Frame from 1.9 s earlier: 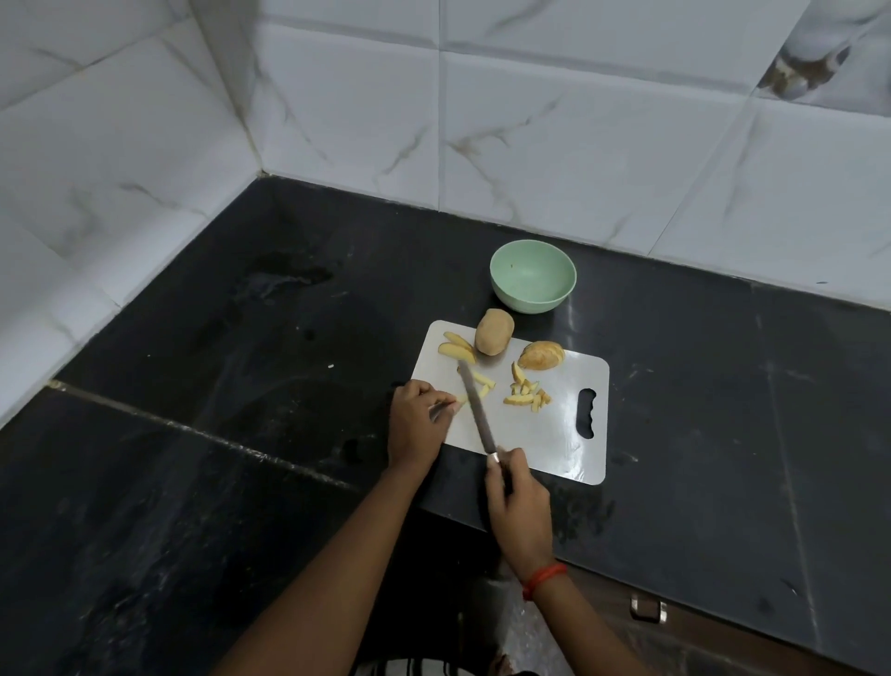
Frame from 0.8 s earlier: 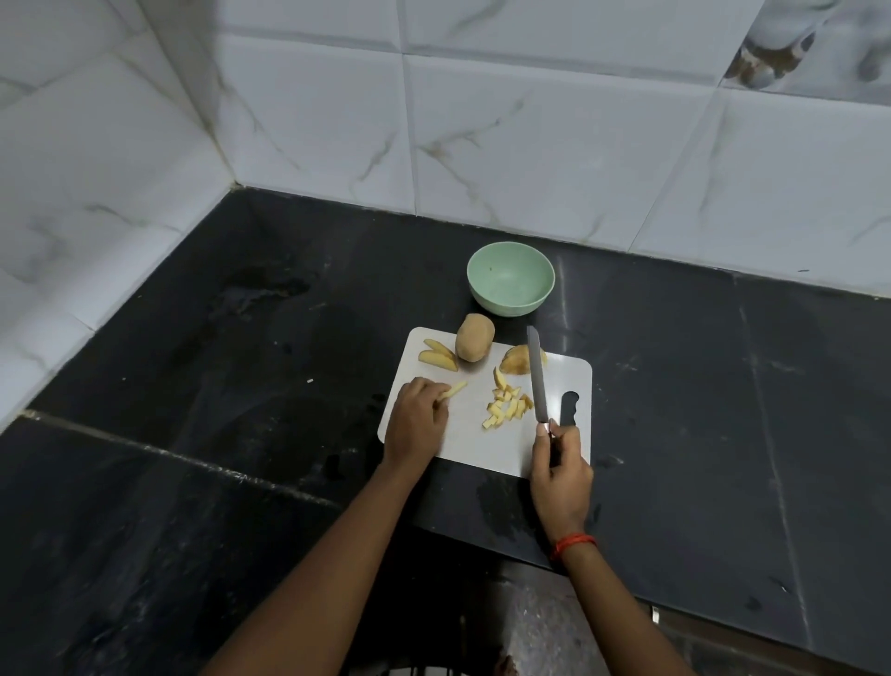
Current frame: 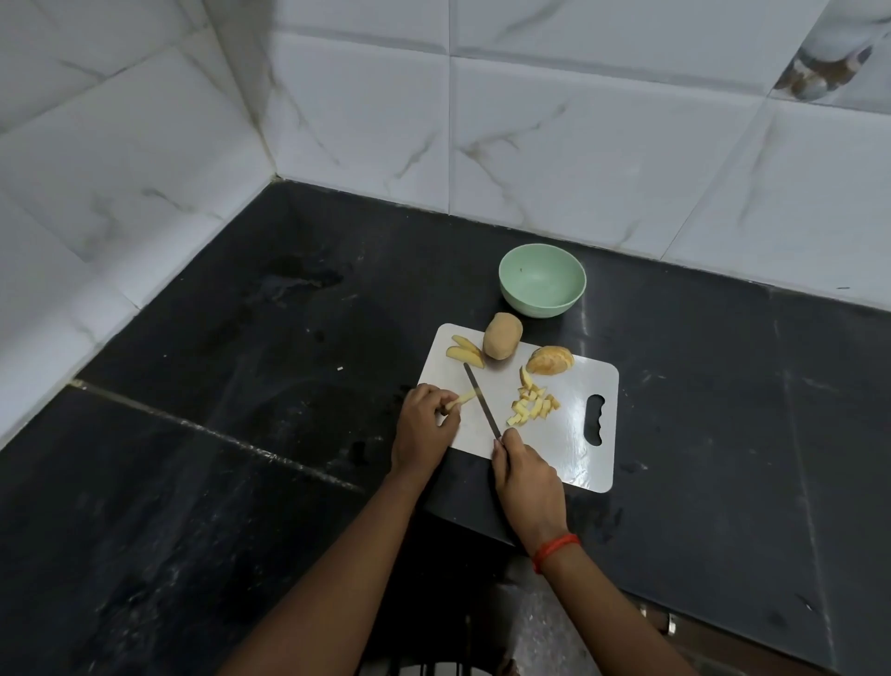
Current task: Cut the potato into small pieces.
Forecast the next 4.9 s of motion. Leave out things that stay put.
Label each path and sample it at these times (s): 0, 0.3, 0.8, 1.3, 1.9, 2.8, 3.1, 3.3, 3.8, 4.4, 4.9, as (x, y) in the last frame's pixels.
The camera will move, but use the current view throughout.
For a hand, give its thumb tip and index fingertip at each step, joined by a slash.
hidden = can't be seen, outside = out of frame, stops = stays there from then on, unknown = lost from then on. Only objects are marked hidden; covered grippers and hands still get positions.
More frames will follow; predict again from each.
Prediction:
kitchen knife: (490, 418) (488, 419) (485, 428) (494, 427) (485, 437) (485, 436) (488, 437) (482, 438) (480, 435) (562, 402) (570, 408)
left hand: (454, 410)/(455, 402) (454, 408)/(455, 402) (455, 409)/(456, 401) (456, 410)/(457, 400) (459, 406)/(457, 401) (454, 406)/(454, 403) (454, 417)/(455, 410) (455, 411)/(455, 408) (457, 405)/(451, 408) (462, 393)/(470, 378) (528, 393)/(528, 378)
right hand: (498, 445)/(507, 457) (498, 447)/(507, 456) (493, 458)/(503, 468) (500, 467)/(509, 476) (494, 467)/(503, 476) (491, 485)/(499, 480) (496, 477)/(505, 482) (492, 475)/(503, 482) (487, 490)/(495, 479) (570, 437)/(571, 447) (576, 439)/(576, 451)

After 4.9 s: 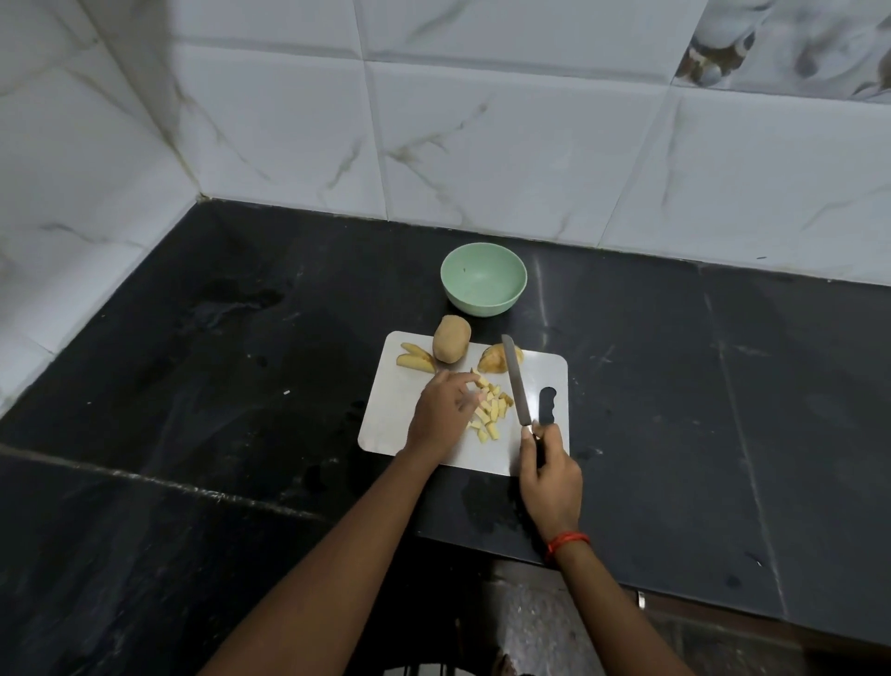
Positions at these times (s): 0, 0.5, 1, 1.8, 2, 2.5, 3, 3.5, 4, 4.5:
kitchen knife: (522, 404) (521, 404) (505, 408) (462, 412) (434, 415) (424, 419) (419, 410) (453, 477) (474, 412) (480, 412)
thick potato wedge: (415, 364) (419, 370) (418, 411) (419, 411) (420, 411) (417, 413) (415, 412) (420, 411) (420, 411) (438, 384)
left hand: (481, 394)/(480, 378) (416, 373)/(420, 364) (419, 417)/(411, 400) (426, 430)/(414, 404) (419, 428)/(413, 411) (416, 425)/(412, 413) (412, 419)/(414, 417) (412, 423)/(412, 413) (412, 420)/(412, 394) (429, 389)/(430, 381)
right hand: (531, 434)/(531, 446) (529, 433)/(530, 445) (518, 441)/(517, 447) (474, 443)/(482, 457) (442, 439)/(450, 451) (433, 445)/(438, 449) (429, 442)/(427, 427) (476, 547)/(476, 524) (486, 443)/(493, 457) (492, 443)/(498, 453)

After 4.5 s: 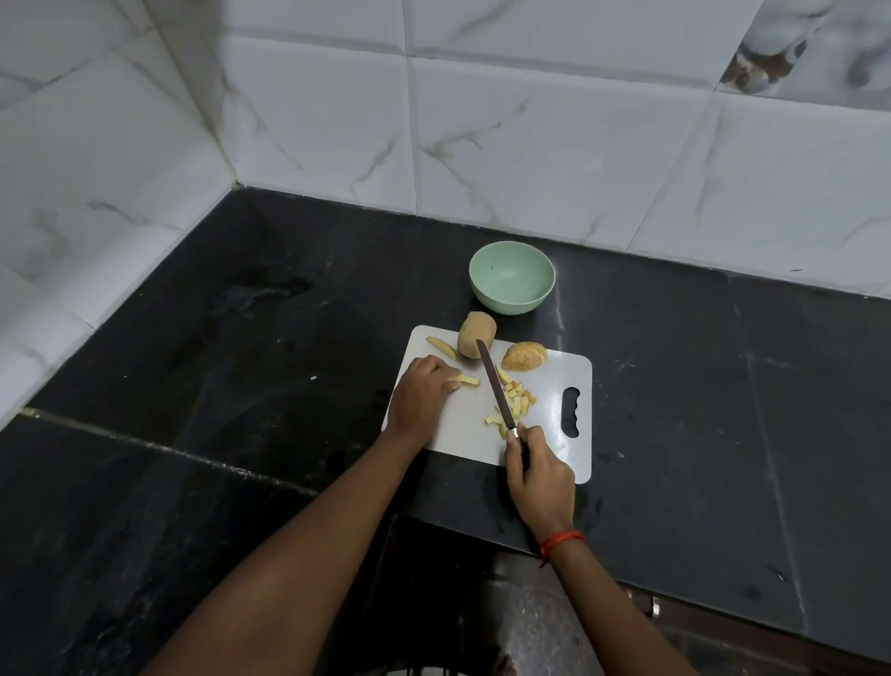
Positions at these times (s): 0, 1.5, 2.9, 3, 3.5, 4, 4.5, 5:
kitchen knife: (504, 407) (458, 421) (476, 441) (481, 431) (457, 430) (472, 451) (452, 433) (454, 441)
left hand: (452, 383)/(454, 374) (439, 410)/(437, 408) (442, 412)/(433, 397) (437, 417)/(433, 403) (437, 412)/(434, 411) (434, 411)/(428, 420) stops
right hand: (515, 439)/(521, 449) (467, 458)/(474, 458) (484, 493)/(494, 489) (487, 469)/(498, 476) (467, 460)/(476, 469) (477, 502)/(489, 500) (460, 468)/(471, 475) (460, 486)/(469, 486)

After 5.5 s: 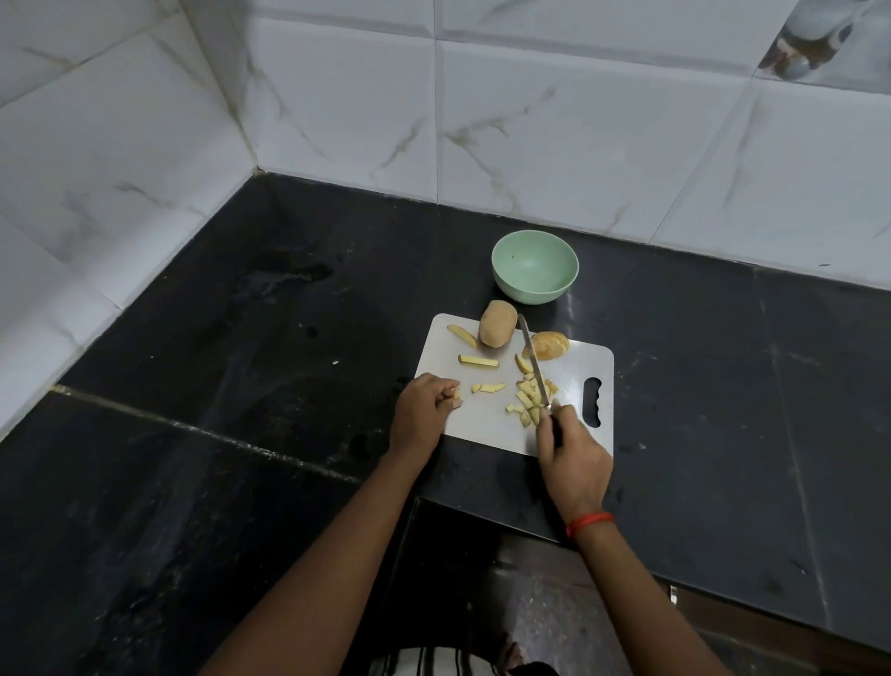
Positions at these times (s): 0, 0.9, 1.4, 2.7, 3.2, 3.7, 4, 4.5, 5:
kitchen knife: (540, 383) (547, 383) (487, 400) (483, 412) (499, 423) (477, 411) (489, 427) (484, 418) (485, 425)
thick potato wedge: (479, 361) (473, 375) (460, 388) stops
left hand: (454, 403)/(456, 386) (466, 377)/(467, 376) (456, 394)/(454, 384) (460, 393)/(457, 390) (459, 392)/(456, 390) (456, 390)/(456, 389) (459, 394)/(454, 386) stops
right hand: (549, 413)/(553, 427) (553, 414)/(558, 422) (498, 424)/(507, 434) (494, 442)/(503, 451) (504, 464)/(514, 467) (488, 440)/(496, 449) (497, 474)/(505, 475) (490, 452)/(500, 461) (496, 469)/(502, 469)

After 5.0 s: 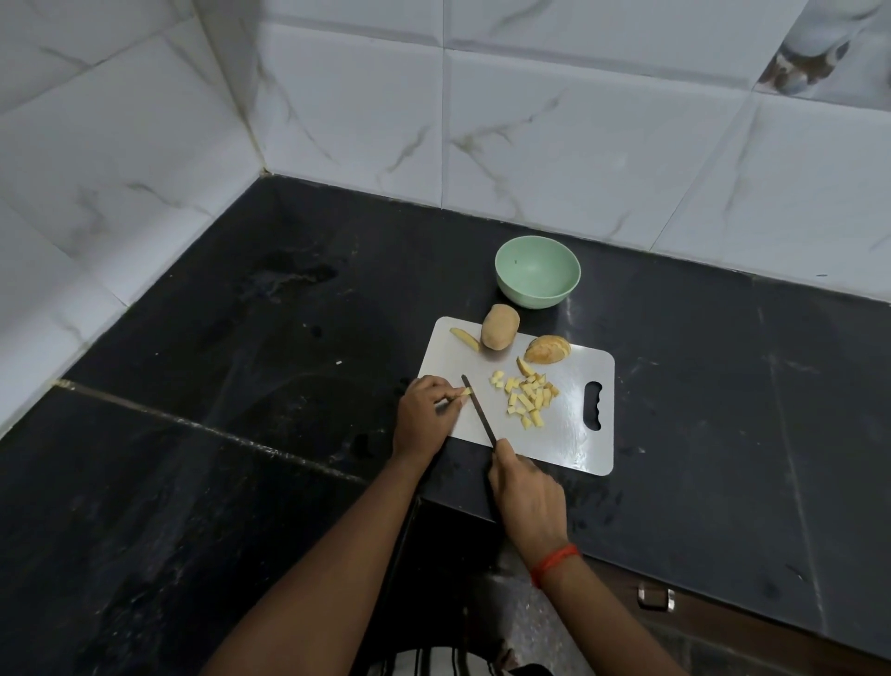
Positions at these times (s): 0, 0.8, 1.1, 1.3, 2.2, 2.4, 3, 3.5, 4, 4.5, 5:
kitchen knife: (487, 426) (490, 423) (486, 427) (504, 426) (491, 436) (497, 430) (478, 417) (540, 409) (578, 391) stops
narrow potato slice with skin: (465, 337) (465, 337) (465, 337) (465, 337) (465, 337) (465, 337) (465, 337) (465, 337) (465, 337) (470, 339) (472, 388)
pile of chopped potato pieces: (528, 397) (528, 397) (528, 397) (528, 397) (528, 397) (528, 397) (528, 397) (528, 397) (536, 397) (554, 401) (554, 401)
left hand: (462, 398)/(460, 391) (462, 398)/(461, 390) (461, 396)/(459, 387) (462, 399)/(457, 389) (459, 398)/(456, 387) (459, 399)/(456, 382) (459, 400)/(456, 378) (454, 394)/(458, 376) (519, 388)/(528, 376) (469, 355)/(476, 330) (474, 389)/(470, 382)
right hand: (497, 470)/(504, 470) (499, 454)/(509, 463) (498, 483)/(504, 475) (505, 467)/(515, 476) (504, 491)/(510, 479) (502, 470)/(514, 475) (490, 457)/(495, 453) (545, 439)/(554, 454) (583, 419)/(588, 431) stops

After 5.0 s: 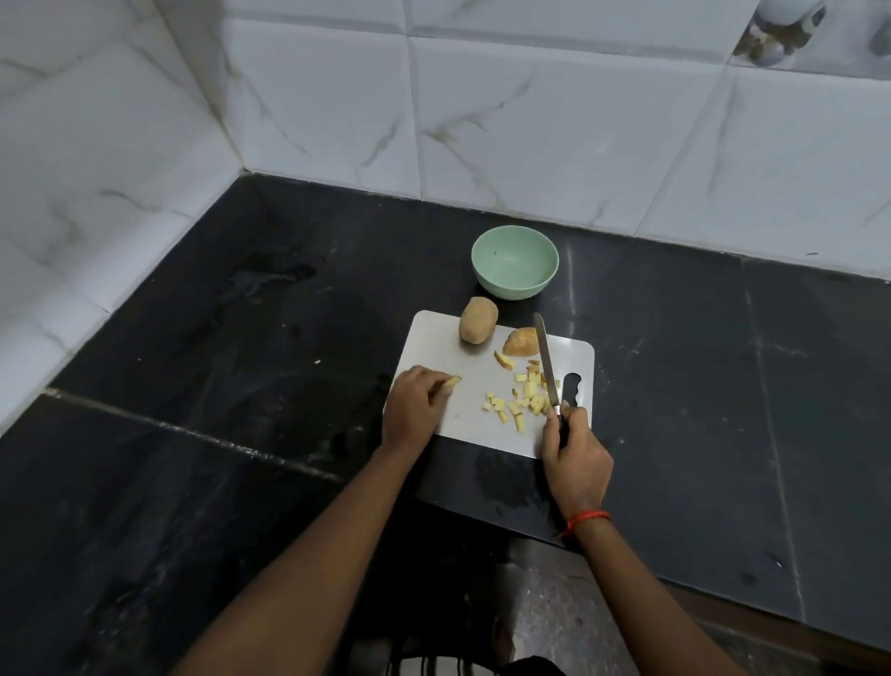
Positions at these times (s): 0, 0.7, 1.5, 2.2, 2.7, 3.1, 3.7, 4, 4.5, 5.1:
kitchen knife: (550, 383) (497, 400) (489, 401) (491, 400) (462, 402) (462, 404) (449, 378) (453, 396) (526, 397) (525, 394)
narrow potato slice with skin: (448, 383) (451, 394) (455, 399) (441, 391) (446, 390) (447, 390) (443, 384) (446, 390) (447, 390) (435, 348)
left hand: (450, 384)/(447, 377) (452, 397)/(447, 391) (447, 411)/(460, 383) (437, 389)/(433, 391) (448, 384)/(440, 391) (442, 389)/(440, 389) (445, 386)/(441, 389) (441, 388)/(442, 390) (442, 384)/(438, 388) (435, 348)/(431, 352)
right hand: (556, 413)/(559, 422) (507, 428)/(513, 437) (501, 429)/(507, 437) (504, 428)/(508, 438) (471, 425)/(478, 435) (472, 430)/(479, 439) (459, 406)/(458, 395) (464, 446)/(467, 423) (536, 426)/(542, 440) (537, 424)/(541, 437)

